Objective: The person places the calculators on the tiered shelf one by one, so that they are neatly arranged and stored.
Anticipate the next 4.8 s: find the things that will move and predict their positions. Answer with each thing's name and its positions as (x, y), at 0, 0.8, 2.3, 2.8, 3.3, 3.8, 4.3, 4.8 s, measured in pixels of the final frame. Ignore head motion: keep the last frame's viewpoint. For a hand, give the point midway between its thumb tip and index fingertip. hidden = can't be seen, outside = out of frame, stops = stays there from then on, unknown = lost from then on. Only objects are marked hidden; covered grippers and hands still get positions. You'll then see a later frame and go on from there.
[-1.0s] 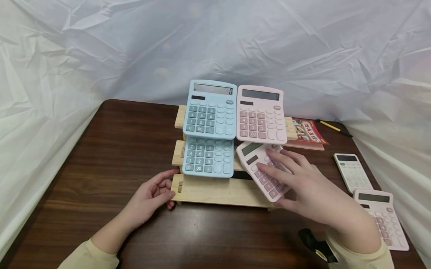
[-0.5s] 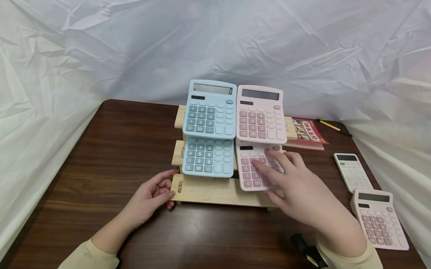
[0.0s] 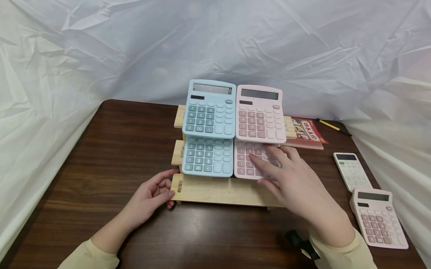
pink calculator: (379, 218) (379, 218) (369, 217) (363, 215) (348, 210) (312, 213) (296, 215) (276, 219)
right hand: (254, 170) (323, 180) (357, 202) (366, 205) (349, 201) (311, 207) (292, 214) (271, 220)

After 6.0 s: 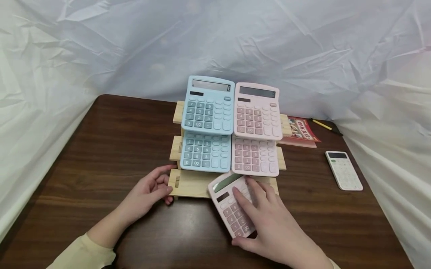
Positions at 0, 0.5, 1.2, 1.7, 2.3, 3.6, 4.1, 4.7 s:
pink calculator: (235, 205) (215, 201) (205, 196) (206, 195) (204, 187) stops
right hand: (235, 218) (218, 213) (209, 212) (210, 214) (207, 202) (248, 206) (284, 195) (313, 155)

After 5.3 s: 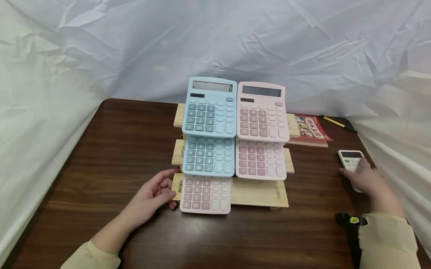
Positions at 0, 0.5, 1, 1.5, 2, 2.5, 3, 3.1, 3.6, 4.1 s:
small white calculator: (356, 169) (346, 171) (326, 166) (312, 172) (309, 190) (301, 201) (288, 208) (284, 208) (270, 211) (264, 213)
right hand: (360, 162) (349, 163) (330, 157) (308, 163) (304, 188) (301, 203) (286, 210) (283, 208) (271, 204) (266, 206)

